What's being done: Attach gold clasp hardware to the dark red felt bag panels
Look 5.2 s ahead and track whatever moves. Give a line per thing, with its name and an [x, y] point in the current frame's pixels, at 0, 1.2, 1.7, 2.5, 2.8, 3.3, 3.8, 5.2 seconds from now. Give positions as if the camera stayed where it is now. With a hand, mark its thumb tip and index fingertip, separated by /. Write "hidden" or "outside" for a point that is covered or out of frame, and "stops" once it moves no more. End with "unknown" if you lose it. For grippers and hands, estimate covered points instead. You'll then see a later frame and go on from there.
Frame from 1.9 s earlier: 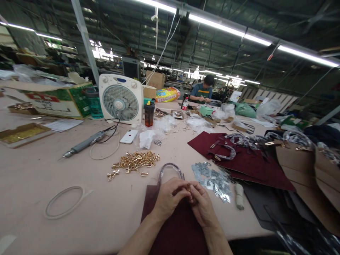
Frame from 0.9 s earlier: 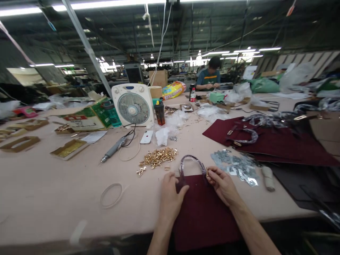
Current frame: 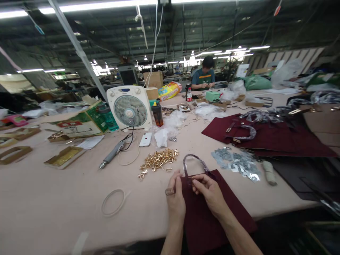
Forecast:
small gold clasp: [193, 182] [199, 177] [191, 186] [186, 187] [184, 187] [184, 193] [184, 193] hidden
left hand: [178, 177]/[181, 175] [187, 180]/[186, 174] [176, 180]/[177, 175] [177, 180]/[180, 177] [178, 181]/[181, 177] [167, 176]/[169, 169] [168, 173]/[169, 173] [205, 179]/[208, 170]
right hand: [194, 180]/[193, 179] [200, 178]/[200, 178] [191, 188]/[193, 188] [184, 189]/[188, 191] [182, 188]/[185, 191] [192, 184]/[192, 181] [203, 180]/[200, 178] [236, 177]/[236, 181]

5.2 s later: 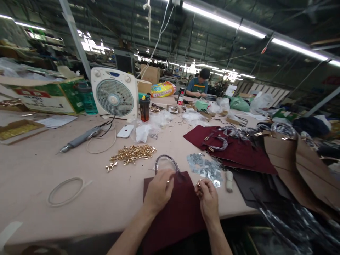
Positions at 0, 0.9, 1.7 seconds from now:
left hand: [173, 179]/[178, 171] [190, 173]/[190, 170] [179, 170]/[175, 172]
right hand: [201, 180]/[200, 185] [188, 184]/[187, 186] [188, 177]/[189, 181]

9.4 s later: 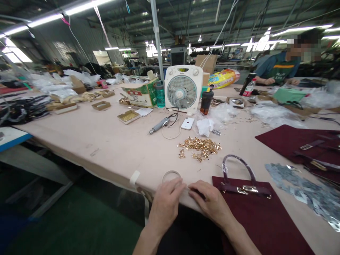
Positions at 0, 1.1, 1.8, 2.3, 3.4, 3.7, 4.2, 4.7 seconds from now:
thin white tape roll: [172, 181] [170, 178] [155, 160] stops
left hand: [178, 193]/[186, 185] [183, 184]/[185, 187] [164, 158]/[166, 147] [198, 158]/[202, 156] [285, 179]/[286, 177] [285, 179]/[286, 177] [288, 181]/[288, 178] [285, 180]/[283, 184]
right hand: [192, 192]/[188, 190] [185, 195]/[188, 197] [232, 188]/[228, 191] [266, 195]/[260, 192] [290, 184]/[283, 181] [292, 185]/[287, 185] [287, 185]/[281, 186] [292, 186]/[287, 178]

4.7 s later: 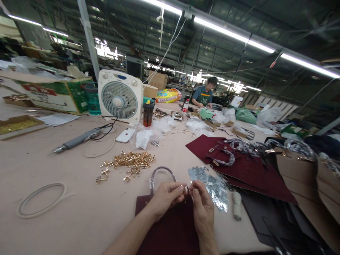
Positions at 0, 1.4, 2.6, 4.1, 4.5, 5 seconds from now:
left hand: [186, 187]/[189, 189] [186, 189]/[185, 184] [186, 194]/[192, 184] [184, 191]/[187, 189] [184, 193]/[189, 191] [186, 198]/[190, 194]
right hand: [193, 190]/[192, 182] [186, 191]/[183, 187] [191, 192]/[190, 186] [189, 194]/[186, 191] [189, 195]/[185, 194] [190, 193]/[185, 195]

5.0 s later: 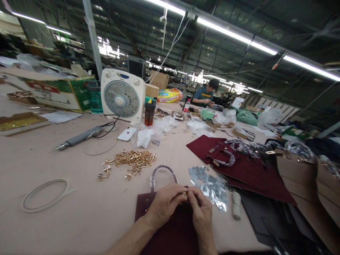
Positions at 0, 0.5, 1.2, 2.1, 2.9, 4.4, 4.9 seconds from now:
dark red felt bag panel with handle: [171, 228] [171, 228] [162, 248] [157, 237] [155, 231] [155, 227] [157, 232]
small gold clasp: [185, 195] [188, 198] [183, 196] [174, 185] [174, 195] [166, 196] [166, 196]
left hand: [187, 196]/[190, 192] [187, 198]/[190, 190] [154, 213]/[151, 193] [147, 189]/[146, 184] [144, 196]/[154, 196] [146, 196]/[153, 198] unknown

